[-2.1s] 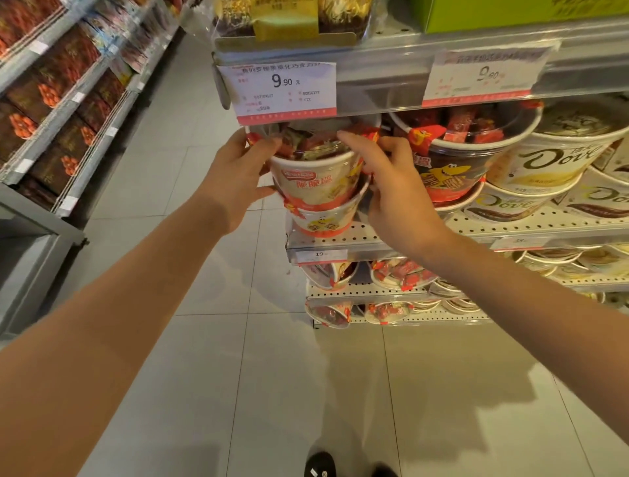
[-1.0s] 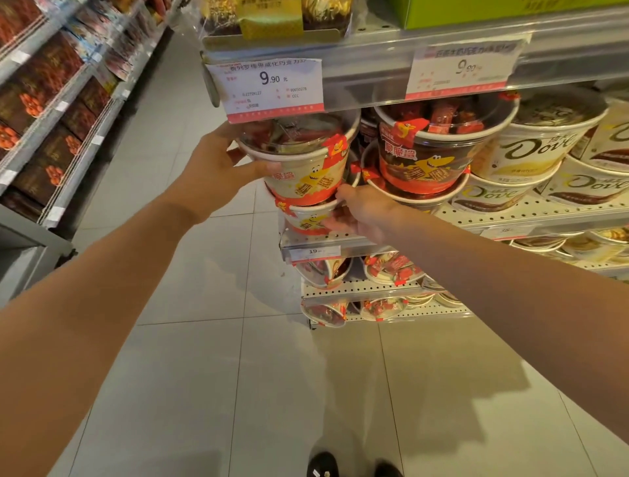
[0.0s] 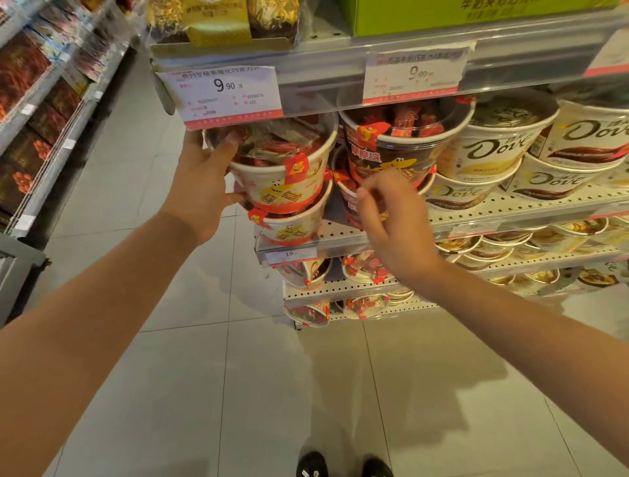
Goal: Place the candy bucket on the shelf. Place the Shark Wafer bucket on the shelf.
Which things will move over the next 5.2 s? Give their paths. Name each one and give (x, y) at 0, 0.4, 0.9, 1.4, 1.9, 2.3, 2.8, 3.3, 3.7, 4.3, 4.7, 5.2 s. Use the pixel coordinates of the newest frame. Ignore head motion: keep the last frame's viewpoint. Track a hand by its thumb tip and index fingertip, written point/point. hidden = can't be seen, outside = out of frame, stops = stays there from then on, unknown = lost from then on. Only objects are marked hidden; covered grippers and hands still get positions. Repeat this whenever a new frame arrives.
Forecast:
brown Shark Wafer bucket: (403, 141) (391, 149) (387, 153) (390, 150) (388, 143) stops
cream Shark Wafer bucket: (303, 272) (303, 272) (303, 272) (303, 272) (303, 272) (306, 268) (301, 250) (308, 262) (307, 256) stops
cream Shark Wafer bucket: (369, 268) (369, 268) (369, 268) (369, 268) (369, 268) (375, 268) (374, 254) (372, 252) (373, 247) (368, 240) (364, 244) (364, 247)
left hand: (238, 135)/(225, 111) (244, 143)/(239, 147) (220, 139)/(225, 136) (247, 143)/(224, 152) (299, 240)/(255, 208) (317, 293)/(306, 284) (305, 279)/(297, 273) (304, 277)/(302, 270) (309, 276)/(298, 243) (306, 273)/(300, 248) (325, 271)/(322, 246) (311, 268)/(320, 246)
right hand: (363, 188)/(356, 196) (402, 152)/(407, 113) (400, 150)/(393, 121) (366, 149)/(395, 135) (379, 216)/(397, 199) (389, 276)/(392, 259) (396, 260)/(406, 251) (400, 238)/(406, 246) (403, 232)/(406, 241) (402, 232)/(401, 223) (390, 237)/(385, 228) (370, 262)/(364, 235)

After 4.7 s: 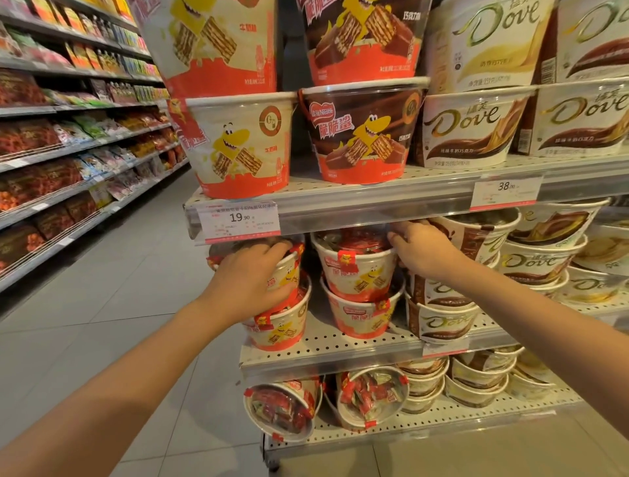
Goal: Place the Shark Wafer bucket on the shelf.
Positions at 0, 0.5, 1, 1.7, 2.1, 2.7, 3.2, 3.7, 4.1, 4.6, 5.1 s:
left hand: (298, 280)/(294, 243) (278, 280)/(292, 248) (272, 282)/(284, 246) (276, 286)/(274, 246) (277, 282)/(274, 245) (280, 282)/(274, 243) (292, 370)/(285, 353) (277, 413)/(257, 405) (268, 427)/(244, 397) (271, 429)/(266, 423) (272, 406)/(276, 404)
right hand: (389, 230)/(383, 228) (366, 271)/(355, 236) (357, 272)/(355, 233) (362, 267)/(355, 236) (354, 262)/(352, 231) (355, 264)/(355, 225) (365, 348)/(360, 343) (401, 399)/(399, 368) (391, 391)/(393, 367) (404, 389)/(394, 383) (402, 380)/(397, 388)

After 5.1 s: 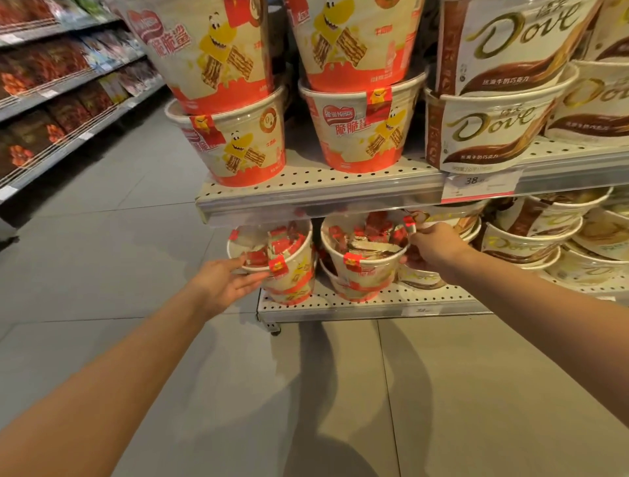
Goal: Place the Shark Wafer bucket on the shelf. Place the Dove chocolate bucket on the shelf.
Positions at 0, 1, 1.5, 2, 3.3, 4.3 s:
cream Shark Wafer bucket: (273, 256) (272, 252) (271, 252) (273, 251) (301, 248) (301, 248)
cream Shark Wafer bucket: (365, 248) (351, 247) (350, 245) (351, 243) (381, 239) (381, 239)
left hand: (248, 257)/(255, 257) (262, 265)/(274, 241) (258, 262)/(268, 238) (276, 269)/(283, 235) outside outside
right hand: (411, 239)/(403, 246) (368, 247)/(349, 224) (356, 246)/(348, 232) (363, 255)/(347, 223) outside outside

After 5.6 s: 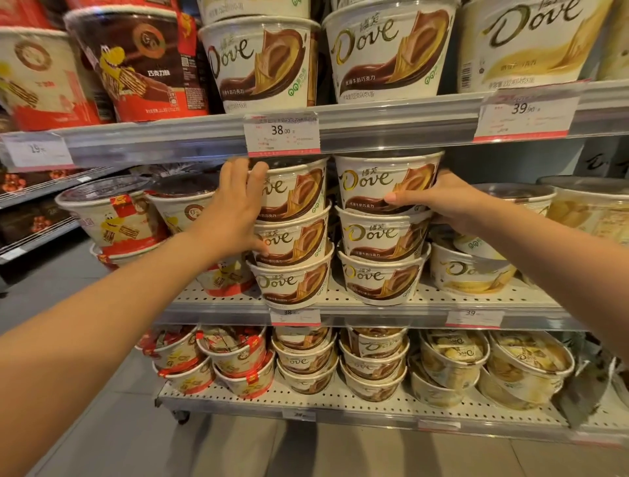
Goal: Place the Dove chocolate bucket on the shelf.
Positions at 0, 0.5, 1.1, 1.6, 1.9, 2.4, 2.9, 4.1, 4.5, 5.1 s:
brown and white Dove bucket: (301, 337) (301, 337) (301, 337) (305, 334) (305, 336) (305, 334) (306, 334) (321, 337) stops
yellow and white Dove bucket: (506, 216) (506, 216) (506, 216) (506, 216) (506, 216) (506, 216) (506, 216) (497, 221) (489, 218) (494, 220)
yellow and white Dove bucket: (590, 208) (590, 208) (590, 208) (590, 208) (590, 208) (590, 208) (590, 208) (589, 213) (587, 214) (602, 215)
left hand: (269, 250)/(271, 171) (264, 248)/(258, 163) (316, 349)/(309, 338) (283, 351)/(287, 324) (286, 334)/(283, 335) (288, 332)/(287, 333) (283, 345)/(290, 321) (561, 206)/(531, 185) (559, 217)/(537, 205) (500, 226)/(512, 212)
right hand: (382, 197)/(386, 183) (379, 198)/(398, 181) (398, 329)/(398, 335) (407, 349)/(388, 322) (382, 342)/(380, 331) (391, 347)/(383, 330) (387, 345)/(379, 317) (627, 239)/(601, 196) outside/(589, 200) (618, 237)/(604, 208)

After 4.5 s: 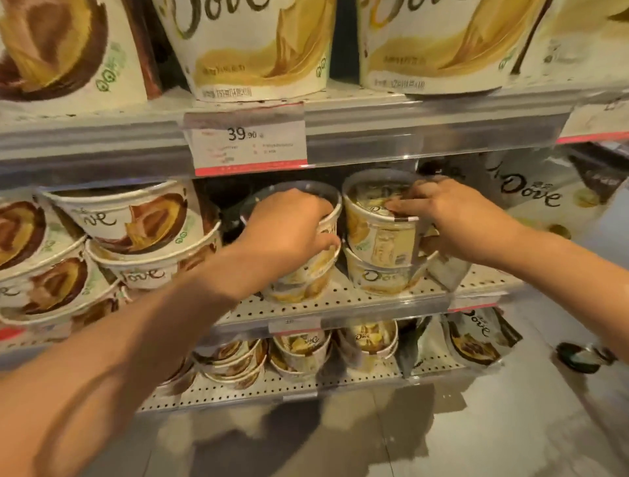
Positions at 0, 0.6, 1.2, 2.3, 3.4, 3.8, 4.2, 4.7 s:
yellow and white Dove bucket: (295, 226) (279, 224) (280, 219) (276, 201) (284, 217) (281, 216) (273, 218) (273, 218)
yellow and white Dove bucket: (385, 218) (376, 212) (381, 211) (377, 210) (378, 207) (375, 205) (384, 209) (384, 209)
yellow and white Dove bucket: (302, 349) (302, 349) (302, 349) (302, 349) (302, 349) (302, 349) (302, 349) (310, 340)
left hand: (342, 235)/(330, 217) (283, 250)/(288, 237) (283, 242)/(285, 223) (287, 227)/(293, 197) (299, 246)/(300, 235) (304, 240)/(303, 220) (319, 281)/(319, 244) (327, 360)/(320, 339)
right hand: (424, 245)/(386, 204) (398, 250)/(393, 216) (412, 225)/(405, 215) (395, 239)/(378, 217) (398, 239)/(381, 214) (384, 233)/(376, 208) (411, 270)/(394, 235) (399, 347)/(382, 337)

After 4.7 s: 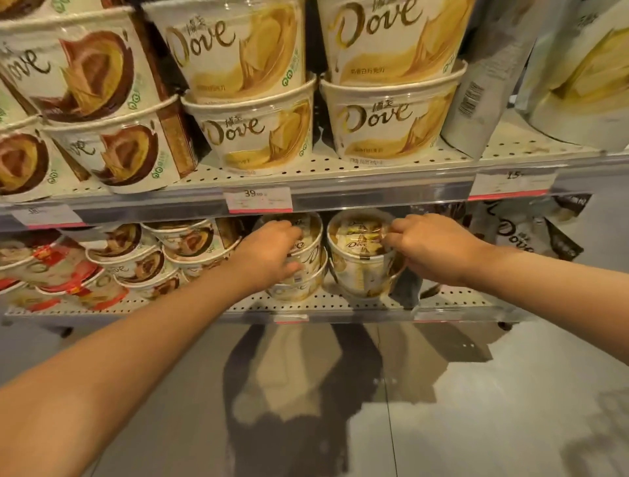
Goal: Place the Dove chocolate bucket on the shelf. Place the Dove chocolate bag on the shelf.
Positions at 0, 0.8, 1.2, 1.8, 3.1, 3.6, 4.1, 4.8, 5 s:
yellow and white Dove bucket: (362, 246) (363, 243) (363, 242) (364, 240) (367, 239) (368, 238) (378, 241) stops
white and yellow Dove bag: (491, 84) (491, 84) (491, 84) (491, 84) (491, 84) (491, 84) (491, 84) (467, 63) (467, 57)
white and yellow Dove bag: (585, 69) (585, 69) (585, 69) (585, 69) (585, 69) (585, 69) (585, 69) (509, 78) (515, 82)
left hand: (305, 261)/(300, 238) (292, 267)/(286, 252) (265, 258)/(269, 255) (286, 257)/(290, 246) (281, 260)/(290, 253) (289, 268)/(293, 249) (382, 190)/(381, 179) outside outside
right hand: (398, 249)/(378, 239) (365, 264)/(361, 253) (377, 244)/(371, 243) (362, 247)/(354, 240) (361, 247)/(348, 237) (354, 256)/(344, 233) (437, 174)/(422, 170) outside outside

